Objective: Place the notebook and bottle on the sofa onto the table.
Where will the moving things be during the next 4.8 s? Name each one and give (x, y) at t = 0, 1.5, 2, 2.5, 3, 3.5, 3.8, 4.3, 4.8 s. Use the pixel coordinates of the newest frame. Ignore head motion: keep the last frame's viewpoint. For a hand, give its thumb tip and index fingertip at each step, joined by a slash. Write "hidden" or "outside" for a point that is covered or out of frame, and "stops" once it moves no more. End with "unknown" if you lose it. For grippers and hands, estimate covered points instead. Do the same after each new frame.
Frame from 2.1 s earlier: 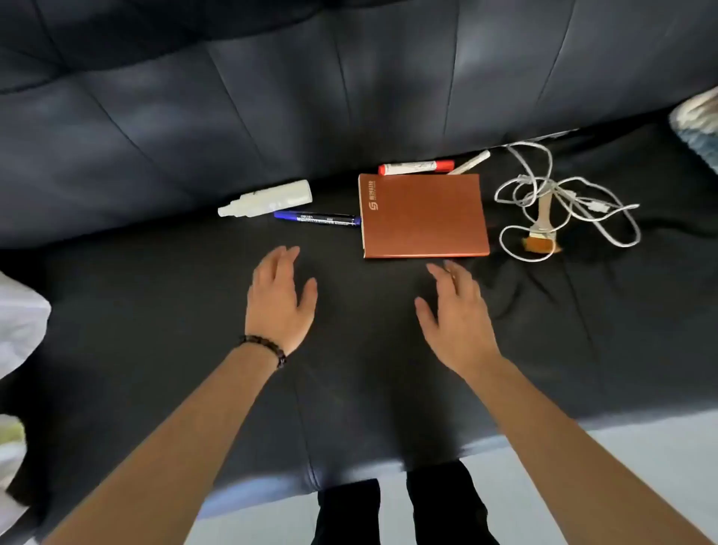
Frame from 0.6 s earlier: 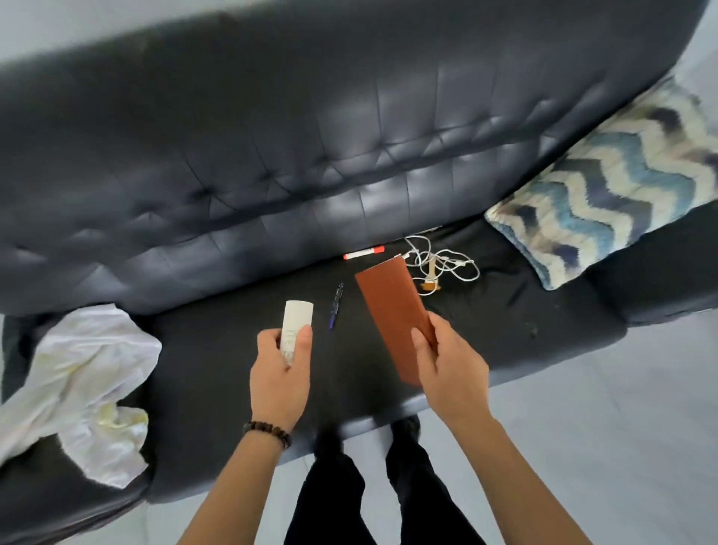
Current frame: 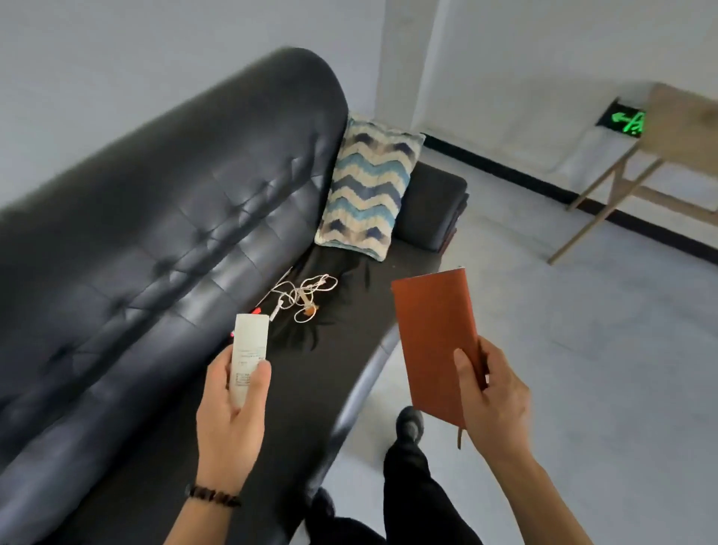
brown notebook: (438, 343) outside outside outside outside outside outside outside outside
white spray bottle: (248, 357) outside outside outside outside outside outside outside outside
left hand: (265, 363)/(245, 344) outside outside outside outside outside outside outside outside
right hand: (462, 352)/(469, 337) outside outside outside outside outside outside stops

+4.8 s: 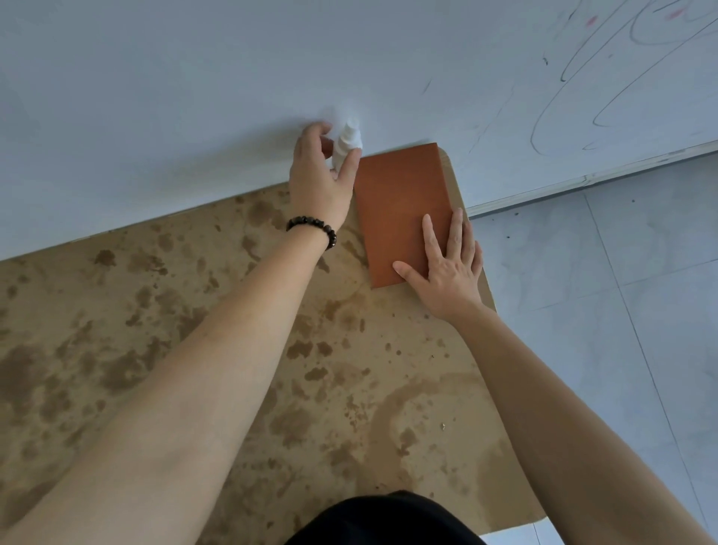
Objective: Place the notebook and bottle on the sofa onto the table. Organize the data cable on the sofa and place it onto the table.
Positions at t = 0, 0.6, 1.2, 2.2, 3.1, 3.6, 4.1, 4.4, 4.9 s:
white spray bottle: (347, 146) (337, 163) (337, 163) hidden hidden hidden hidden hidden hidden
left hand: (355, 148)/(331, 129) (276, 309)/(256, 281) outside unknown
right hand: (399, 260)/(430, 215) (410, 311)/(412, 283) outside outside outside outside outside outside outside

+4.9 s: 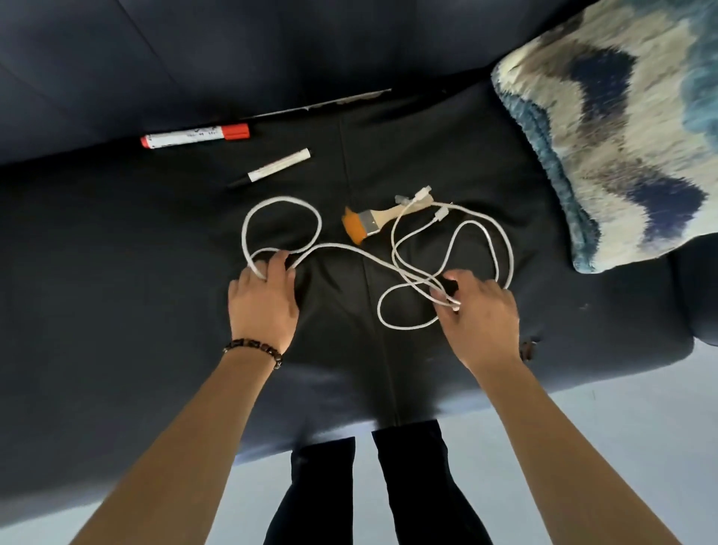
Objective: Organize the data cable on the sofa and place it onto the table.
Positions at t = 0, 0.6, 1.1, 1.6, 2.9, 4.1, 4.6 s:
thick white cable: (294, 242) (302, 255) (168, 291) (204, 298) hidden hidden hidden
thin white USB cable: (432, 275) (407, 306) (372, 295) (339, 302) hidden hidden hidden
left hand: (286, 273)/(281, 261) (373, 275)/(306, 280) (180, 266)/(192, 283) (219, 305)/(210, 301) unknown
right hand: (441, 291)/(451, 281) (414, 344)/(406, 320) (399, 273)/(441, 245) (350, 312)/(366, 307) unknown

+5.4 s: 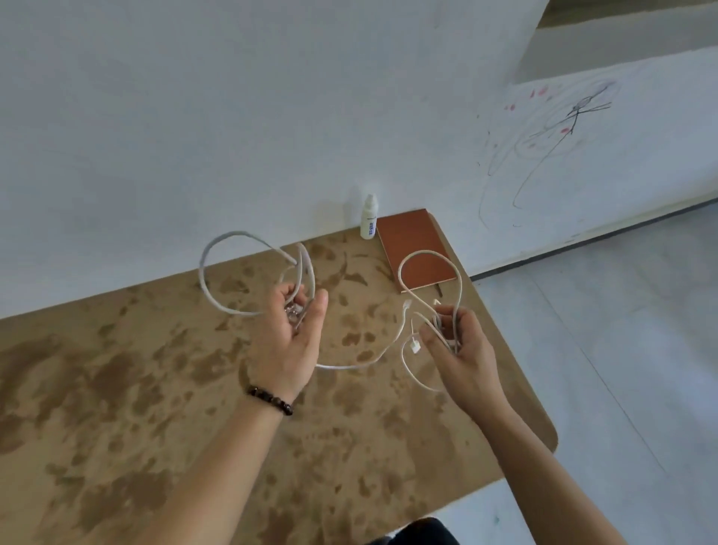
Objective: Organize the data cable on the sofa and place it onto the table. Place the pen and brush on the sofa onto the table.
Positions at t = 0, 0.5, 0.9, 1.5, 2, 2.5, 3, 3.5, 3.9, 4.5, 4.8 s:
thick white cable: (283, 292) (345, 251) (343, 269) stops
thin white USB cable: (430, 315) (394, 248) (386, 260) stops
left hand: (324, 291)/(310, 299) (374, 266)/(352, 230) (356, 308)/(332, 284) (354, 399)/(315, 369) outside unknown
right hand: (420, 324)/(430, 312) (391, 258)/(422, 239) (398, 281)/(411, 264) (445, 340)/(432, 319) outside unknown

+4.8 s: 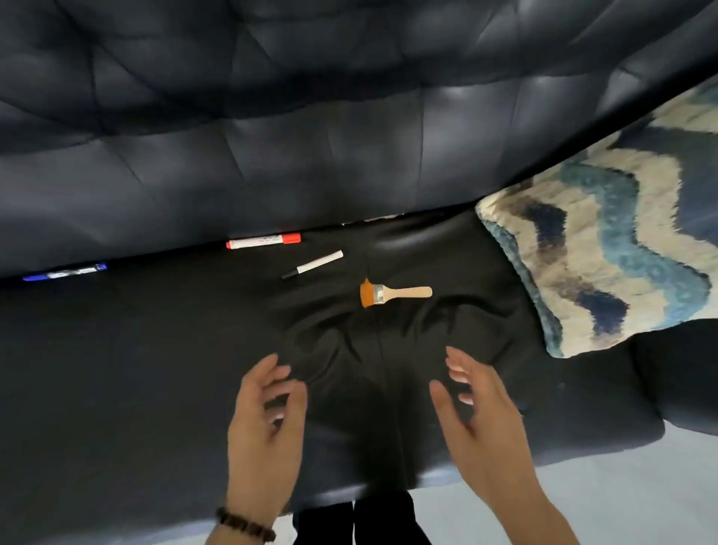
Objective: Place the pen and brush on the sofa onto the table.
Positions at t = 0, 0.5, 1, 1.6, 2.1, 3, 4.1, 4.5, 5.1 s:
white pen with black cap: (313, 264) (326, 288) (291, 324) hidden hidden hidden hidden hidden hidden
wooden-handled paintbrush: (393, 293) (378, 296) (421, 333) hidden hidden hidden hidden hidden hidden
left hand: (305, 387)/(284, 357) (326, 288)/(318, 273) (286, 337)/(287, 327) unknown
right hand: (435, 386)/(440, 350) (383, 307)/(391, 292) (420, 352)/(422, 335) unknown

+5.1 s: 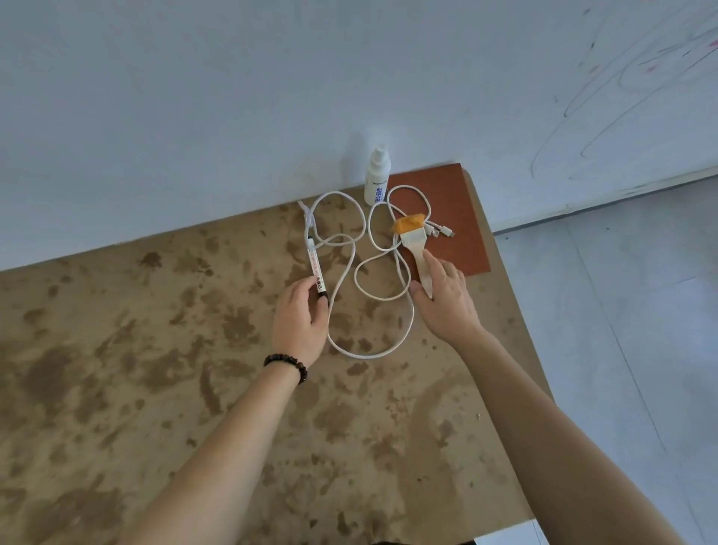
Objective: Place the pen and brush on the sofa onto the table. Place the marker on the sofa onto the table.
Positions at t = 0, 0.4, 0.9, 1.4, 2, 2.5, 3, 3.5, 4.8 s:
white pen with black cap: (316, 267) (317, 283) (317, 283) hidden hidden hidden hidden hidden hidden
left hand: (322, 296)/(316, 277) (220, 430)/(176, 386) unknown
right hand: (416, 282)/(428, 251) (457, 328)/(457, 276) outside unknown

